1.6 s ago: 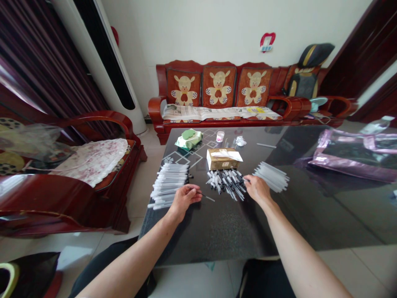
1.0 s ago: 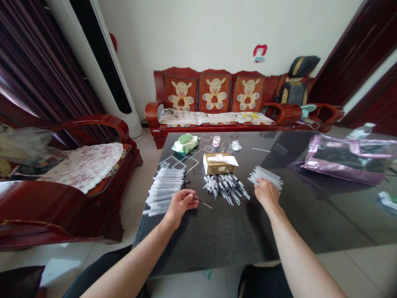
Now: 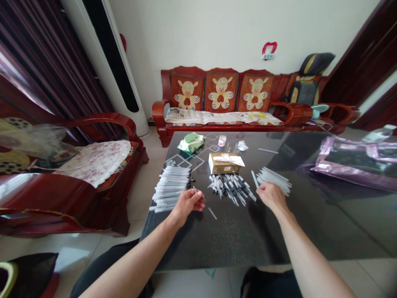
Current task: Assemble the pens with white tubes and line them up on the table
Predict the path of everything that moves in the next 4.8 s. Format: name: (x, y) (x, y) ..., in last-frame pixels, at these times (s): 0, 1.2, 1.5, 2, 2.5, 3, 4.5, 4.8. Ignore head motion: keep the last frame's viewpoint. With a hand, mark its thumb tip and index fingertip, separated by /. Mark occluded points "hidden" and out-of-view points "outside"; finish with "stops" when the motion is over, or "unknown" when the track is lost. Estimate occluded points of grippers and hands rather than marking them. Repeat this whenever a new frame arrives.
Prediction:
thin pen ink refill: (207, 207) (209, 227) (212, 219) (210, 211) (218, 210) hidden hidden hidden
translucent white pen tube: (256, 182) (218, 198) (222, 194) (220, 195) (223, 195) (215, 201) (207, 206) (208, 207)
left hand: (203, 191)/(203, 197) (215, 204)/(217, 214) (216, 207)/(219, 201) (209, 197)/(217, 196) (217, 229)/(224, 196) (211, 199)/(213, 192) (207, 197)/(208, 202) (208, 199)/(208, 203)
right hand: (259, 190)/(259, 191) (220, 196)/(220, 199) (225, 193)/(224, 195) (221, 196)/(219, 197) (224, 193)/(226, 195) (216, 202)/(215, 203) (244, 184)/(241, 184) (237, 193)/(235, 193)

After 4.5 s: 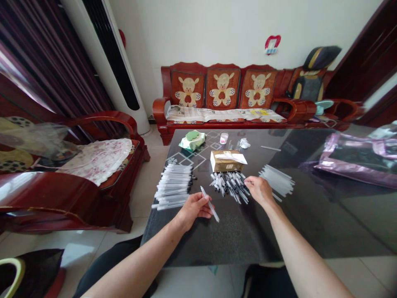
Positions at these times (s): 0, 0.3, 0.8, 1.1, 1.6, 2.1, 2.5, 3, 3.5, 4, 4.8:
translucent white pen tube: (210, 204) (210, 205) (209, 203) (205, 196) stops
small pen tip: hidden hidden hidden (227, 195) (220, 199) (219, 199) (219, 199) hidden hidden hidden hidden
left hand: (210, 196)/(211, 201) (211, 197)/(210, 201) (209, 195)/(209, 199) (206, 193)/(204, 193) stops
right hand: (246, 182)/(244, 182) (240, 191)/(237, 191) (238, 188)/(235, 190) (229, 195)/(227, 193) (222, 200)/(221, 198) (221, 200)/(221, 198) (221, 200)/(221, 198) (220, 198)/(219, 200) (220, 198)/(220, 200) (221, 196)/(219, 203) (222, 195)/(219, 203)

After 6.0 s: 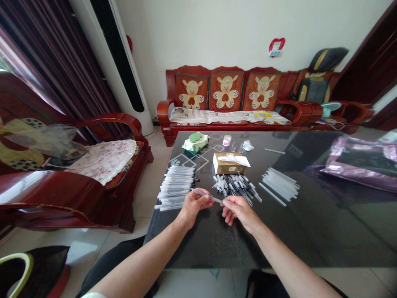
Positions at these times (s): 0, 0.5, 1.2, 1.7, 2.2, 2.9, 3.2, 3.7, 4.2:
translucent white pen tube: (210, 197) (211, 197) (211, 195) (213, 195) (211, 194) (213, 201) (209, 201) (233, 183) (239, 180)
left hand: (210, 196)/(208, 194) (210, 195)/(209, 194) (200, 185)/(199, 188) (201, 187)/(199, 188) (195, 181)/(196, 183) (203, 188)/(205, 191) (204, 188)/(205, 193) (210, 194)/(213, 190) (215, 185)/(218, 182)
right hand: (224, 201)/(222, 206) (224, 200)/(222, 206) (224, 201)/(224, 206) (228, 199)/(227, 201) (227, 198)/(226, 202) (221, 203)/(219, 208) (235, 193)/(235, 196) (236, 190)/(235, 195) (242, 188)/(239, 193)

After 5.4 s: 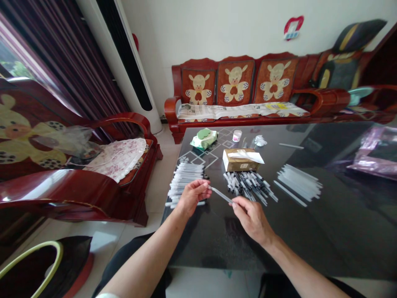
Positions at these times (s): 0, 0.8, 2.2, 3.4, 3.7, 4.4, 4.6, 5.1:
left hand: (207, 184)/(209, 183) (213, 187)/(214, 189) (215, 188)/(218, 193) (215, 186)/(219, 192) (213, 185)/(218, 192) (216, 187)/(216, 195) (216, 186)/(216, 194) (217, 188)/(219, 193)

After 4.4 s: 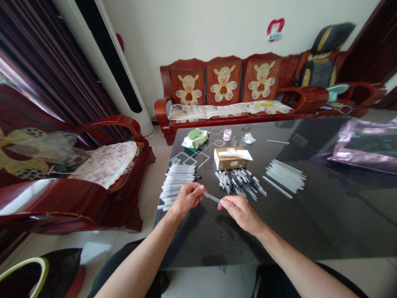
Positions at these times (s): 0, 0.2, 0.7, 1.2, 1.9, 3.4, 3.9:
translucent white pen tube: (277, 187) (277, 187) (277, 187) (277, 187) (277, 187) (277, 187) (236, 197)
left hand: (205, 186)/(207, 194) (206, 185)/(207, 193) (207, 187)/(209, 192) (207, 187)/(211, 193) (197, 196)/(199, 194) (212, 202)/(218, 201) (220, 202)/(221, 197)
right hand: (223, 199)/(220, 211) (223, 200)/(220, 210) (224, 199)/(222, 211) (225, 199)/(224, 210) (224, 204)/(224, 204) (285, 191)/(284, 192) (239, 201)/(239, 203)

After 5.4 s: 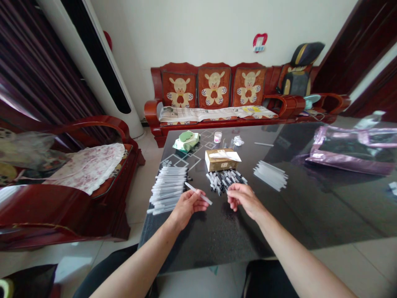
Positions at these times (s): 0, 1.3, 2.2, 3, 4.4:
translucent white pen tube: (198, 194) (197, 192) (198, 194) (187, 185) (197, 193)
thin pen ink refill: hidden hidden (231, 192) (214, 199) hidden
left hand: (201, 191)/(204, 195) (199, 191)/(202, 191) (201, 191)/(204, 193) (189, 183)/(192, 184) (199, 191)/(201, 191)
right hand: (227, 191)/(228, 194) (220, 203)/(217, 205) (236, 191)/(237, 195) (227, 206)/(229, 209) (217, 197)/(216, 199)

